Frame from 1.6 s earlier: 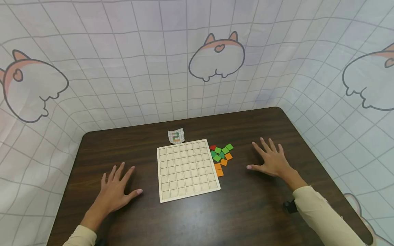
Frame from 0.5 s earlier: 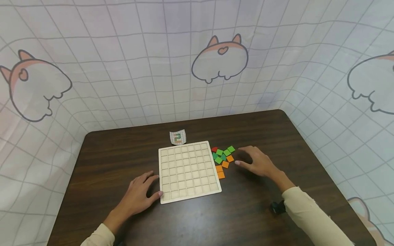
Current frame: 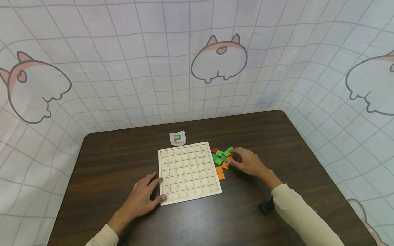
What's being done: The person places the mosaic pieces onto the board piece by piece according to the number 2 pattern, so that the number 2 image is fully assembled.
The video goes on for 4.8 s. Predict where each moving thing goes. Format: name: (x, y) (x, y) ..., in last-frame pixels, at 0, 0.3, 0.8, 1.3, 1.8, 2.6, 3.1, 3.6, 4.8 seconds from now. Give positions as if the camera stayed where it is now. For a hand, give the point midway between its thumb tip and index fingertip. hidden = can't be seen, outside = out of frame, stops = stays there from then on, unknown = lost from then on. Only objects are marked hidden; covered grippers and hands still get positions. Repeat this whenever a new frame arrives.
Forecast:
dark green quarter-circle tile: (223, 158) (223, 158) (223, 158) (223, 158) (223, 158) (223, 159) (223, 160) (222, 159) (208, 156)
right hand: (227, 156) (225, 156) (222, 156) (222, 156) (221, 157) (220, 158) (220, 159) (219, 158) (208, 154)

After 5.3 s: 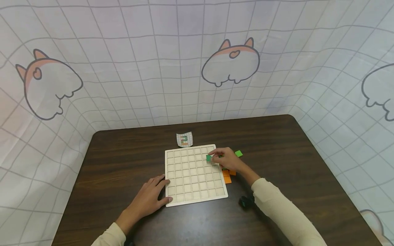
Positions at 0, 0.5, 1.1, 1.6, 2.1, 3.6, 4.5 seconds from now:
dark green quarter-circle tile: (209, 158) (204, 157) (201, 157) (201, 156) stops
right hand: (209, 156) (204, 154) (202, 154) (199, 155) (198, 156) (197, 156) (208, 154)

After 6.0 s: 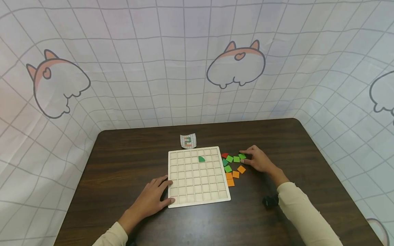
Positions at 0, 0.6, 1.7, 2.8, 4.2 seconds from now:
light green square tile: (242, 156) (242, 158) (241, 158) (220, 157) (204, 159)
right hand: (239, 155) (238, 156) (236, 157) (217, 155) (204, 156)

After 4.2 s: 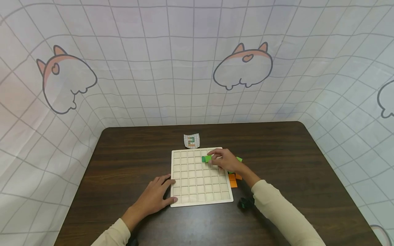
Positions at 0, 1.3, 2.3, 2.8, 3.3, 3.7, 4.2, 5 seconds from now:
light green square tile: (208, 159) (200, 159) stops
right hand: (207, 157) (200, 158) (198, 158) (197, 158) (197, 158) (197, 158) (197, 159) (225, 156)

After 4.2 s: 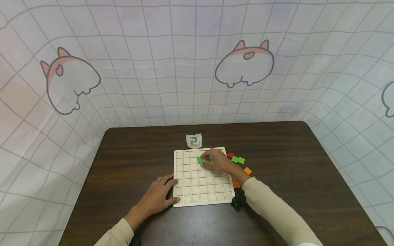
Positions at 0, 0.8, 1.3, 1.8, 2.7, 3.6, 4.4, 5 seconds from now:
orange square tile: (247, 171) (247, 171) (247, 171) (247, 171) (247, 169) (247, 168) (249, 162) (244, 163)
right hand: (200, 159) (228, 156) (243, 165) (245, 169) (243, 169) (243, 168) (244, 162) (240, 161)

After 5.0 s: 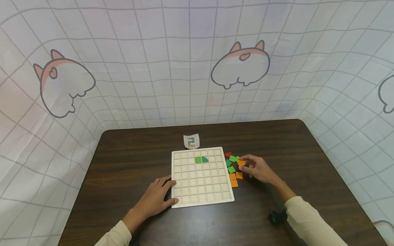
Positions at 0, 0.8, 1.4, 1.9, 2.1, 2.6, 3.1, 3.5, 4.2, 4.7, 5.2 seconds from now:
orange square tile: (241, 163) (230, 162) (222, 161) (215, 161) (212, 161) (206, 160) (201, 160) (198, 160) (194, 161) stops
right hand: (237, 162) (226, 161) (220, 160) (212, 160) (210, 159) (204, 159) (200, 158) (197, 159) (194, 159) stops

